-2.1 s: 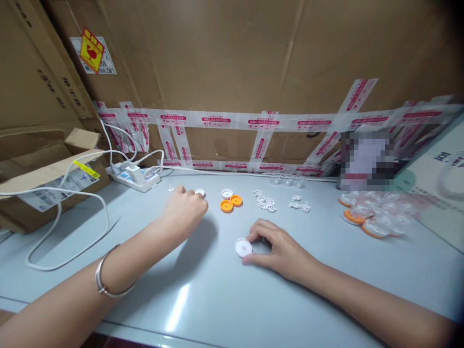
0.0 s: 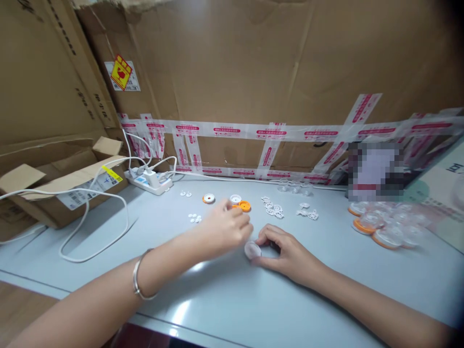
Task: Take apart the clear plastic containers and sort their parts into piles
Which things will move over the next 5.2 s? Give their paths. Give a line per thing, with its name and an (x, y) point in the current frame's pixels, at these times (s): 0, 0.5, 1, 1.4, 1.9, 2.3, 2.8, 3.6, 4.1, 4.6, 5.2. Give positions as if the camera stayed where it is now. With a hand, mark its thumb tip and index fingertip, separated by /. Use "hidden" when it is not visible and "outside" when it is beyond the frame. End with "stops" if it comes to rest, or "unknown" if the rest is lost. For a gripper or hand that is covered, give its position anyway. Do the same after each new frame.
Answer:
white round plastic base: (252, 249) (251, 249) (261, 232) (258, 232) (215, 204) stops
small white washer: hidden hidden (252, 250) (252, 250) (252, 250) (252, 250) hidden hidden (195, 181) (184, 198) hidden
orange plastic ring: (363, 228) (363, 228) (363, 228) (363, 228) (363, 228) (363, 228) (368, 231) (332, 251) (269, 255) (261, 255) (254, 253)
clear plastic cap: hidden hidden hidden hidden hidden hidden hidden (336, 240) (273, 246) (265, 243) (257, 238)
white perforated plastic insert: hidden hidden hidden hidden hidden hidden hidden hidden (273, 247) (265, 244) (256, 241)
left hand: (242, 224)/(237, 230) (171, 203)/(173, 205) (212, 200)/(209, 202) (245, 230)/(249, 235) (210, 205)/(209, 211) (219, 205)/(217, 210) (257, 257)/(260, 246) (255, 250)/(256, 258) (207, 181)/(207, 183) (183, 199)/(184, 198) (199, 186)/(197, 188)
right hand: (255, 259)/(262, 251) (256, 259)/(256, 250) (262, 241)/(261, 233) (263, 242)/(259, 228) (270, 226)/(265, 221) (353, 188)/(363, 194) (355, 220)/(366, 216) (338, 244)/(340, 245) (266, 260)/(272, 250) (257, 263)/(263, 245) (251, 263)/(258, 247)

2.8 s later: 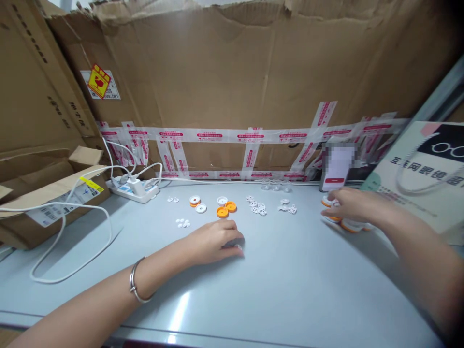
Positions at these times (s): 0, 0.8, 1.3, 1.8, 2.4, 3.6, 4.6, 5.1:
small white washer: hidden hidden (180, 186) (170, 204) hidden hidden hidden hidden
orange plastic ring: (334, 218) (305, 239) (250, 250) (244, 254) (238, 256) (233, 280) (238, 288) (236, 295)
clear plastic cap: hidden (308, 230) (254, 241) (247, 239) (240, 235) (234, 253) (236, 258) (235, 262)
white perforated plastic insert: hidden hidden (254, 242) (247, 240) (240, 238) hidden (236, 259) (235, 265)
left hand: (241, 253)/(244, 242) (238, 247)/(240, 254) (192, 185)/(192, 187) (170, 205)/(170, 204) (183, 191)/(182, 193) (238, 254)/(231, 257) (242, 288)/(242, 260) (245, 296)/(242, 267)
right hand: (324, 210)/(333, 206) (310, 233)/(311, 233) (249, 255)/(254, 244) (240, 258)/(246, 242) (235, 259)/(242, 244) (231, 270)/(238, 246) (238, 291)/(234, 262) (233, 285)/(239, 263)

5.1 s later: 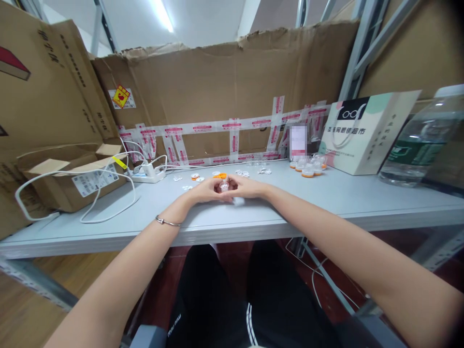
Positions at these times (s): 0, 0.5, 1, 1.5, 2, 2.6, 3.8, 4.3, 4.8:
clear plastic cap: (225, 186) (225, 187) (225, 187) (224, 185) (254, 170) (274, 161) hidden hidden hidden
white perforated plastic insert: (225, 188) (225, 187) (225, 188) (224, 190) (225, 187) (225, 187) (228, 177) (226, 174) (225, 168)
left hand: (232, 201)/(231, 194) (229, 201)/(227, 196) (230, 201)/(229, 192) (229, 201)/(225, 196) (231, 201)/(222, 194) (231, 201)/(222, 193) (231, 201)/(226, 196) (232, 201)/(228, 196) (228, 179)/(222, 163)
right hand: (224, 195)/(228, 188) (222, 194)/(228, 187) (221, 196)/(221, 183) (223, 186)/(218, 172) unknown

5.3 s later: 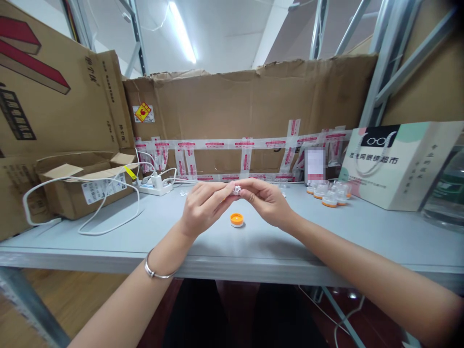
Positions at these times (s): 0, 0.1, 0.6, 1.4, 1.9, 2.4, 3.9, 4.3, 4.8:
white perforated plastic insert: (237, 189) (237, 187) (236, 190) (242, 192) (238, 195) (235, 191) (230, 196) (235, 197) (235, 198)
small white plastic clip: hidden hidden hidden hidden (239, 196) (237, 192) (257, 194) hidden hidden
left hand: (231, 198)/(235, 187) (231, 198)/(236, 188) (234, 196)/(238, 187) (238, 197)/(243, 193) (238, 199)/(241, 194) (236, 199)/(238, 194) (231, 200)/(236, 196) (234, 200)/(236, 194) (234, 199)/(233, 198)
right hand: (239, 192)/(231, 186) (240, 193)/(234, 187) (242, 188)/(234, 190) (241, 188)/(235, 189) (237, 195)/(239, 198) (237, 194)/(241, 196) (259, 191)/(256, 188) (241, 191)/(240, 195) (236, 194)/(235, 196)

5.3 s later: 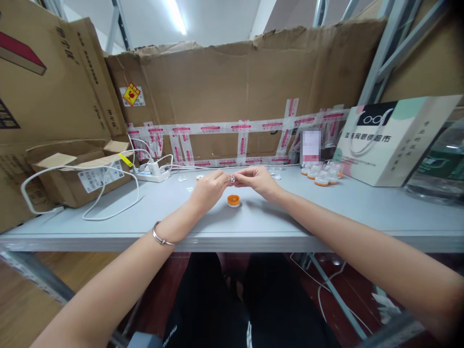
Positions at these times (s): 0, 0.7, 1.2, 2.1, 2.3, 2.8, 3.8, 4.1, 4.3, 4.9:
orange plastic ring: (233, 199) (233, 199) (233, 199) (233, 199) (233, 199) (233, 199) (234, 198) (234, 195) (239, 178) (232, 178)
white perforated plastic insert: (233, 179) (233, 180) (231, 181) (252, 176) hidden hidden hidden hidden hidden hidden
left hand: (231, 181)/(231, 180) (232, 182)/(229, 183) (228, 182)/(227, 184) (226, 180)/(228, 184) (228, 180)/(229, 182) (230, 180)/(228, 180) (240, 208)/(231, 202) stops
right hand: (234, 176)/(232, 178) (233, 178)/(231, 179) (232, 181)/(228, 179) (252, 174)/(250, 176) (237, 178)/(232, 174) (244, 172)/(242, 173) (235, 209)/(233, 197) (235, 200)/(234, 194) (235, 184)/(236, 179) (225, 187)/(228, 182)

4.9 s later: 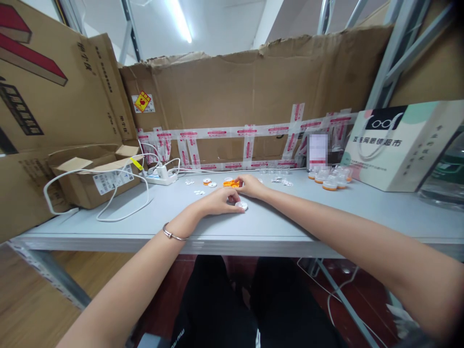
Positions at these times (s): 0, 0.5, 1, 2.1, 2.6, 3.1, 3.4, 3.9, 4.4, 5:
left hand: (245, 211)/(240, 205) (244, 204)/(244, 201) (244, 207)/(240, 206) (201, 190)/(204, 192) (222, 195)/(222, 194) (247, 210)/(236, 204) (248, 210)/(236, 205) (247, 212)/(236, 203) (240, 187)/(238, 190) (200, 192)/(201, 194)
right hand: (232, 190)/(235, 186) (249, 201)/(243, 196) (245, 212)/(244, 205) (244, 211)/(244, 204) (244, 210)/(242, 200) (243, 207)/(244, 206) (244, 208)/(246, 208) (243, 205)/(245, 205) (241, 187)/(240, 189) (242, 182)/(243, 186)

